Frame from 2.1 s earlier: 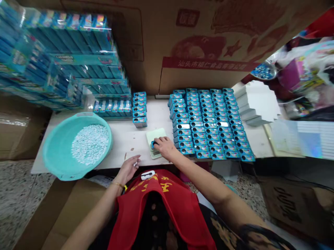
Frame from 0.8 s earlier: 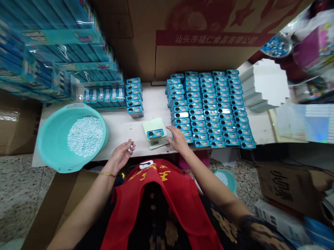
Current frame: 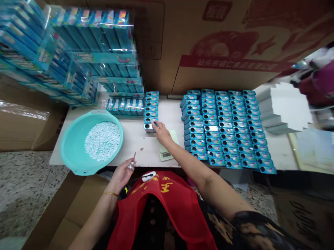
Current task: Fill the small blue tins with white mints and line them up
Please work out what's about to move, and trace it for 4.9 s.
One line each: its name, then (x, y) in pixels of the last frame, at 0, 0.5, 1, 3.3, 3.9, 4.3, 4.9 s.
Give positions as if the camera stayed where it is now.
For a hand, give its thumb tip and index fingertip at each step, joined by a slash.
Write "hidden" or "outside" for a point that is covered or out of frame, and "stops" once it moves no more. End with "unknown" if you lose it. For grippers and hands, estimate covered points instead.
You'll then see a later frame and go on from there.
small blue tin: hidden (195, 156) (180, 150) (170, 140) (174, 140) (174, 142) (177, 141)
handful of white mints: (131, 165) (144, 157) (155, 151) hidden (161, 145) (160, 146) (147, 159)
right hand: (156, 132)/(152, 124) (198, 161)/(195, 157) (187, 156)/(182, 155) (161, 150)/(158, 147) (170, 150)/(164, 145) (180, 146)/(175, 138) (175, 152)/(172, 145)

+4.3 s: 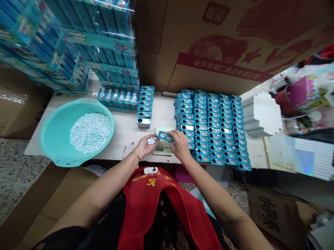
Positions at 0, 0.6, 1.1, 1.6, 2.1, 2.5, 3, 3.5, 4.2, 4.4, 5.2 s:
small blue tin: (165, 137) (168, 136) (169, 136) (169, 136) (169, 136) (169, 136) (169, 136) (169, 136) (169, 136) (169, 136) (140, 128)
handful of white mints: (151, 140) (137, 152) (139, 168) (141, 161) (143, 154) (144, 156) (135, 158) (141, 168) (144, 164) (141, 161) (128, 162)
left hand: (153, 135)/(155, 134) (138, 148)/(141, 144) (142, 164)/(145, 159) (145, 157)/(149, 151) (145, 150)/(149, 146) (146, 152)/(150, 149) (137, 153)/(141, 148) (144, 161)/(147, 160) (146, 159)/(150, 156) (144, 157)/(148, 154) (131, 155)/(133, 155)
right hand: (171, 141)/(166, 133) (165, 146)/(163, 139) (144, 165)/(141, 164) (149, 157)/(145, 155) (172, 135)/(170, 133) (183, 141)/(182, 139) (168, 137)/(164, 136) (147, 168)/(145, 166) (155, 155)/(152, 155) (169, 138)/(164, 136) (145, 130)/(141, 125)

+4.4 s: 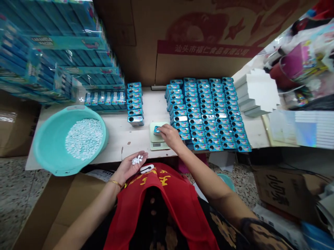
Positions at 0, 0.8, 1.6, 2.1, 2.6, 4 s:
small blue tin: (158, 130) (132, 127) (136, 126) stops
small blue tin: (184, 137) (184, 137) (159, 138) (159, 132) stops
handful of white mints: (137, 160) (124, 162) (126, 162) (130, 161) (132, 167) (136, 164)
left hand: (139, 155)/(143, 152) (127, 155)/(128, 155) (128, 155)/(129, 155) (132, 152)/(134, 152) (135, 158)/(136, 158) (138, 158)/(143, 156)
right hand: (160, 132)/(156, 131) (137, 128)/(133, 124) (168, 140)/(164, 139) (134, 162)/(132, 159) (139, 166)/(136, 165) (168, 139)/(164, 139)

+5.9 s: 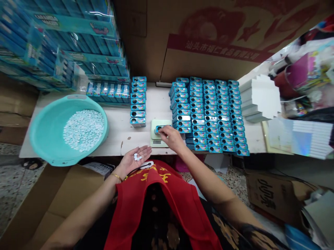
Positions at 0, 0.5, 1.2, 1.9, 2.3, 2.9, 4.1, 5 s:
small blue tin: (185, 130) (185, 130) (185, 130) (185, 130) (185, 130) hidden (181, 129) (163, 132)
handful of white mints: (138, 157) (136, 158) (135, 160) (138, 157) (140, 156) (128, 159) (122, 159) (129, 157)
left hand: (140, 148)/(147, 146) (138, 149)/(145, 146) (139, 152)/(144, 149) (140, 153)/(146, 154) (141, 147)/(148, 145) (129, 152)/(132, 149) (124, 151)/(126, 150) (131, 150)/(132, 148)
right hand: (161, 134)/(156, 134) (163, 128)/(159, 127) (163, 139)/(157, 136) (139, 167)/(136, 165) (159, 137)/(155, 135) (178, 128)/(174, 126) (174, 132)/(173, 129) (167, 134)/(165, 129)

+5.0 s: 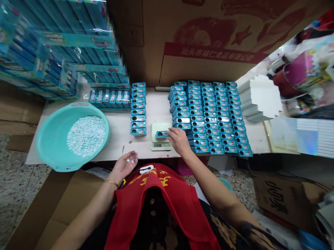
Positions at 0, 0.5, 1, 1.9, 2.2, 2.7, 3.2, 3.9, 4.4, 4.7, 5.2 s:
small blue tin: (163, 135) (164, 134) (164, 134) (138, 138) stops
small blue tin: (184, 126) (184, 126) (184, 126) (182, 126) (179, 127) (162, 133) (165, 132) (165, 132) (166, 133) (153, 142) (155, 144)
handful of white mints: (130, 160) hidden hidden hidden hidden hidden hidden hidden (142, 146) (144, 145) (146, 144)
left hand: (132, 154)/(133, 152) (137, 154)/(136, 151) (151, 140)/(149, 137) (139, 152)/(139, 149) (138, 142)/(138, 138) (130, 145)/(135, 140) (138, 156)/(139, 153) (145, 141)/(145, 139) (141, 143)/(144, 142) (143, 137)/(147, 137) (145, 137)/(148, 137)
right hand: (167, 137)/(165, 132) (180, 135)/(176, 133) (172, 138)/(170, 129) (180, 131)/(179, 128) (182, 130)/(180, 129) (165, 135)/(161, 134) (167, 154)/(166, 154) (170, 136)/(168, 127) (169, 135)/(168, 129) (158, 147)/(151, 140) (163, 147)/(154, 140)

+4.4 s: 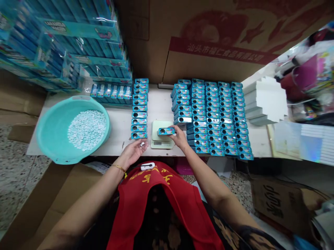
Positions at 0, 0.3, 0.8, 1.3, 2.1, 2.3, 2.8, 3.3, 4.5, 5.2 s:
small blue tin: (166, 131) (153, 140) (155, 142) (159, 140) (166, 129) (166, 129) (166, 129) (166, 129) (165, 129) (140, 142)
handful of white mints: (142, 144) (144, 143) (146, 141) (148, 143) (123, 152) (119, 155) (123, 155) hidden hidden (130, 157)
left hand: (142, 141)/(145, 140) (144, 134)/(148, 135) (146, 135)/(149, 135) (147, 137)/(148, 137) (124, 149)/(125, 146) (119, 152)/(121, 148) (123, 152)/(124, 149) (141, 140)/(141, 140) (150, 129)/(149, 128) (136, 150)/(136, 150)
right hand: (170, 134)/(169, 128) (159, 145)/(152, 137) (163, 146)/(155, 138) (166, 144)/(160, 136) (175, 136)/(178, 129) (179, 142)/(177, 141) (172, 136)/(178, 124) (178, 137)/(180, 130) (168, 135)/(167, 127) (181, 126)/(179, 121)

